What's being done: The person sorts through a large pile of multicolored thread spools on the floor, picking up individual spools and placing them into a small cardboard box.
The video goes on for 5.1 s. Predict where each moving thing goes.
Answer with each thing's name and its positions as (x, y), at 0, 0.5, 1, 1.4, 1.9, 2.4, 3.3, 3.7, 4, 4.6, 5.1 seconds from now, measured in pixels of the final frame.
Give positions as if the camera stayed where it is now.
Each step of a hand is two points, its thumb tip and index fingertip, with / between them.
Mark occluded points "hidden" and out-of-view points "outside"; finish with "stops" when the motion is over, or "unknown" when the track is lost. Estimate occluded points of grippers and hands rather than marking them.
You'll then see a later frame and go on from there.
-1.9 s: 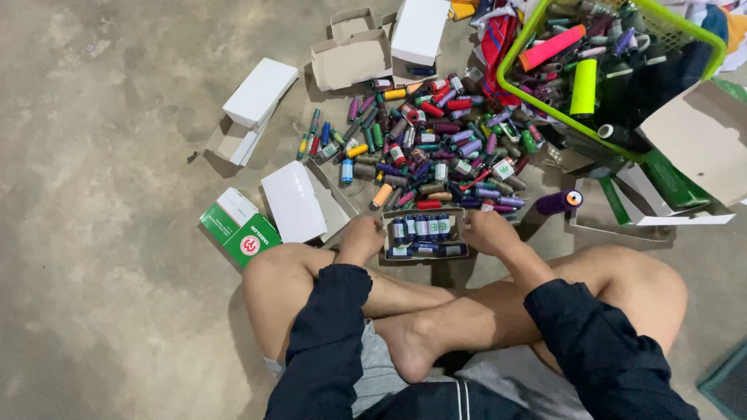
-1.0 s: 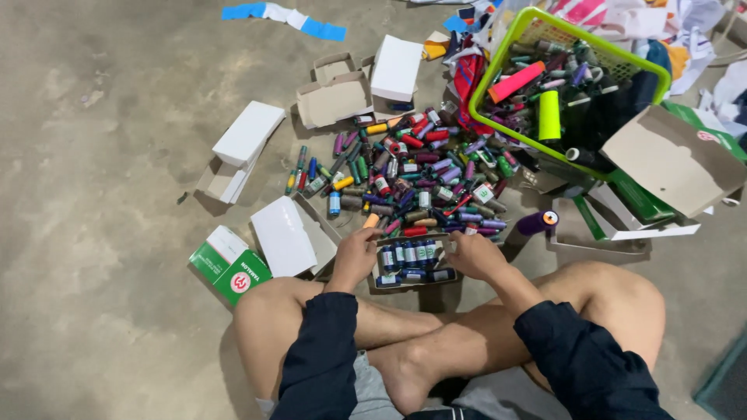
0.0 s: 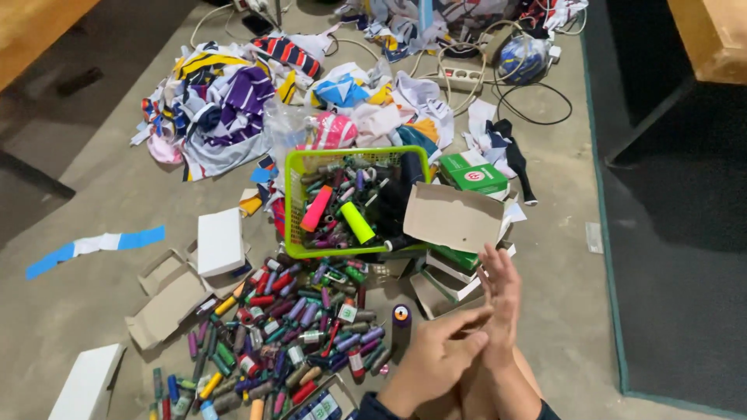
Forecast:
green and white Yamalon box lid: (453, 217) (451, 220) (441, 224) (396, 281) (325, 414) outside outside outside outside (334, 404) (395, 372)
left hand: (484, 336)/(494, 305) (430, 246)/(428, 249) (406, 238)/(411, 240) (369, 312)/(373, 285) outside/(267, 413) outside outside outside outside outside (360, 413)/(351, 383)
right hand: (508, 297)/(500, 253) (505, 268)/(502, 263) (474, 263)/(473, 252) (435, 296)/(428, 279) (361, 393)/(351, 358) (338, 418)/(329, 399) outside/(427, 360) (444, 347)/(468, 321) (446, 349)/(459, 325) (464, 346)/(471, 320) (497, 345)/(483, 330)

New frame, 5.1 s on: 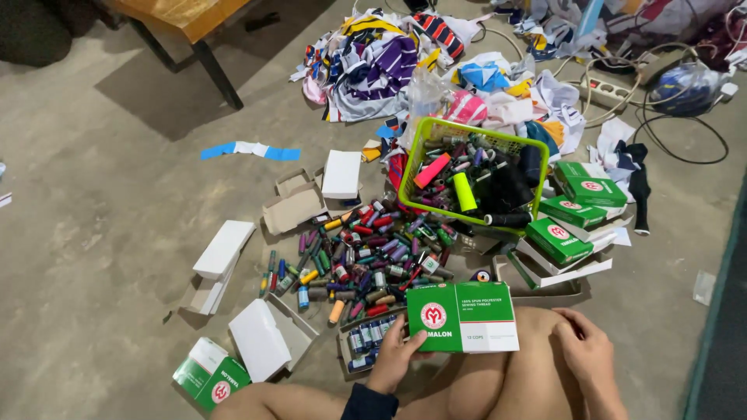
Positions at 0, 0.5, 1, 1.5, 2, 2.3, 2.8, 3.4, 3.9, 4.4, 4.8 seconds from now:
green and white Yamalon box lid: (461, 317) (415, 325) (358, 359) (373, 330) (377, 336) (380, 341) (381, 348) (382, 353) (383, 348) (381, 351) (382, 357)
left hand: (426, 332)/(421, 312) (383, 344)/(378, 326) (325, 390)/(314, 368) (345, 349)/(339, 333) (349, 354)/(340, 342) (348, 358)/(337, 352) (350, 371)/(331, 356) (348, 375)/(332, 359) (347, 367)/(330, 353) (343, 373)/(339, 333) (352, 366)/(351, 345)
right hand: (563, 328)/(552, 314) (520, 323)/(527, 303) (433, 330)/(422, 307) (402, 335)/(397, 307) (409, 336)/(413, 315) (413, 347)/(417, 318) (418, 352)/(425, 328) (417, 358)/(425, 334) (418, 349)/(425, 328) (415, 349)/(414, 318) (405, 345)/(408, 323)

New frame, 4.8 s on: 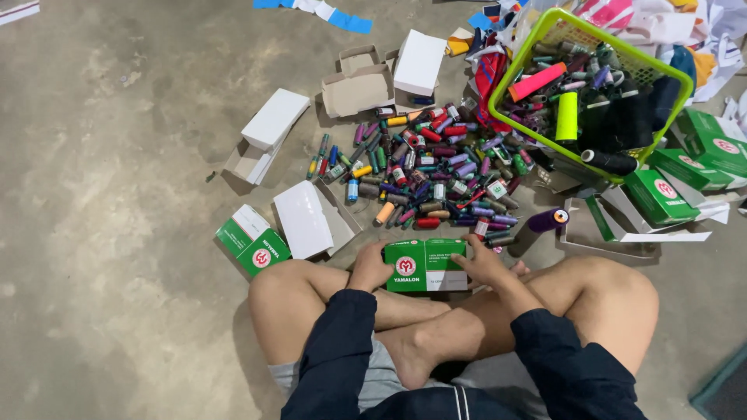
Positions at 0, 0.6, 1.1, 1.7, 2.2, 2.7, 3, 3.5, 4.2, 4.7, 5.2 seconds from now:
green and white Yamalon box lid: (426, 265) (427, 265) (431, 266) (432, 271) (427, 255) (428, 251) (433, 243) (446, 248) (446, 232) (432, 246) (430, 262)
left hand: (394, 265)/(395, 247) (396, 257)/(393, 245) (400, 255)/(397, 244) (401, 257)/(399, 242) (393, 236)/(394, 231) (384, 225)/(386, 220) (392, 226)/(393, 215) (397, 240)/(401, 228) (419, 242)/(417, 235) (407, 232)/(407, 238) (390, 230)/(398, 248)
right hand: (453, 260)/(459, 240) (459, 252)/(466, 241) (462, 250)/(467, 239) (459, 253)/(468, 244) (457, 232)/(459, 232) (461, 229)/(455, 221) (471, 224)/(461, 216) (475, 217)/(463, 210) (478, 217)/(478, 221) (462, 226)/(467, 224) (456, 232)/(456, 232)

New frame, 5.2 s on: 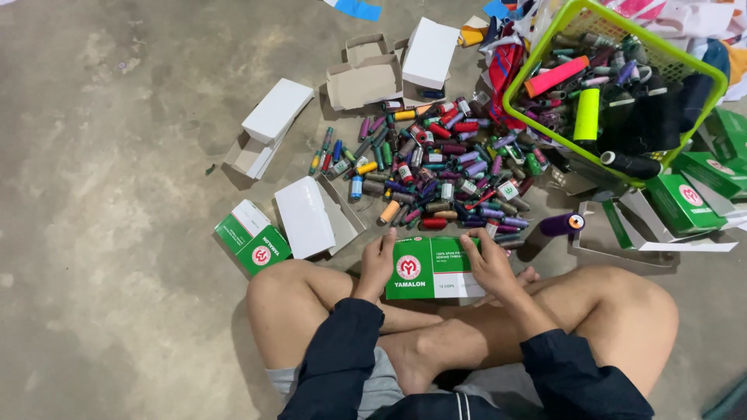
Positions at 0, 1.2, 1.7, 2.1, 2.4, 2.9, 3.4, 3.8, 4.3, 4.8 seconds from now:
green and white Yamalon box lid: (433, 267) (435, 261) (443, 245) (433, 232) (433, 231) (450, 217) (444, 218) (422, 238) (395, 284) (439, 216)
left hand: (392, 233)/(399, 252) (416, 240)/(410, 238) (422, 249)/(412, 231) (413, 238)/(405, 227) (407, 237)/(401, 226) (385, 229)/(387, 221) (389, 255)/(396, 248) (397, 237)/(386, 221) (360, 252)/(367, 229) (331, 218)/(291, 211)
right hand: (461, 237)/(460, 237) (469, 234)/(472, 224) (458, 236)/(465, 233) (458, 242)/(466, 229) (458, 244)/(463, 227) (477, 228)/(476, 223) (474, 229)/(474, 224) (472, 239)/(464, 232) (450, 286)/(438, 273) (472, 244)/(474, 247)

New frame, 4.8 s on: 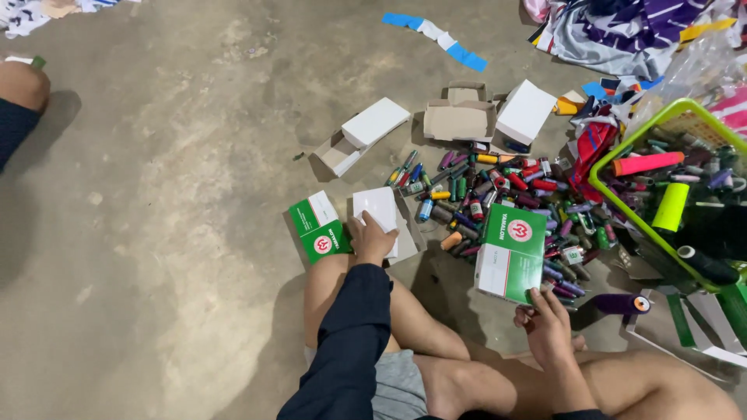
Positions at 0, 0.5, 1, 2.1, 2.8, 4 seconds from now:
green and white Yamalon box lid: (511, 253) (490, 259) (386, 191) (334, 211) (337, 217) (337, 217)
white cardboard box lid: (375, 219) (415, 232) (437, 249) (410, 211) (417, 230) (427, 237)
empty cardboard box tray: (405, 230) (434, 247) hidden (437, 228) (444, 254) (451, 268)
left hand: (397, 229)/(361, 212) (420, 248)/(404, 224) (438, 253)/(413, 241) (423, 243)/(402, 223) (438, 250)/(402, 220) (426, 242)/(394, 221)
right hand: (533, 291)/(533, 294) (515, 294)/(509, 284) (404, 217)/(417, 195) (362, 222)/(360, 206) (495, 287)/(508, 275) (496, 300)/(493, 289)

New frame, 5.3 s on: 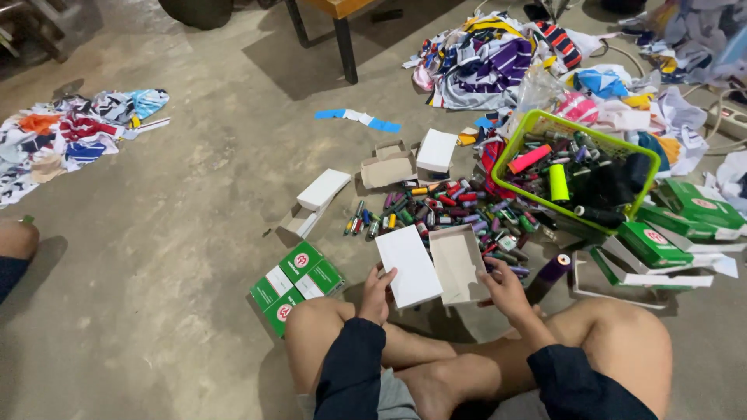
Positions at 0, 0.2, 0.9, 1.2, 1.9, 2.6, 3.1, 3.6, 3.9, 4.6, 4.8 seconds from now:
white cardboard box lid: (409, 266) (411, 262) (401, 261) (387, 259) (387, 246) (379, 246) (404, 237) (446, 270) (481, 231) (477, 207) (477, 207)
empty cardboard box tray: (458, 265) (467, 295) (490, 337) (484, 326) (485, 252) (465, 255) (458, 257) stops
left hand: (396, 267)/(389, 260) (395, 268)/(389, 258) (382, 268)/(376, 265) (372, 268)/(365, 267) (379, 244)/(364, 247) (372, 254)/(360, 250) (401, 261)/(396, 253) (445, 290)/(455, 281) (428, 296)/(407, 278) (407, 282)/(408, 280) (416, 306)/(416, 308)
right hand: (479, 271)/(485, 259) (475, 290)/(480, 275) (498, 321)/(516, 298) (492, 316)/(514, 287) (507, 265)/(497, 252) (486, 264)/(478, 255) (469, 278)/(475, 269) (486, 269)/(488, 255) (511, 254)/(512, 256) (491, 257)/(493, 248) (487, 261)/(489, 254)

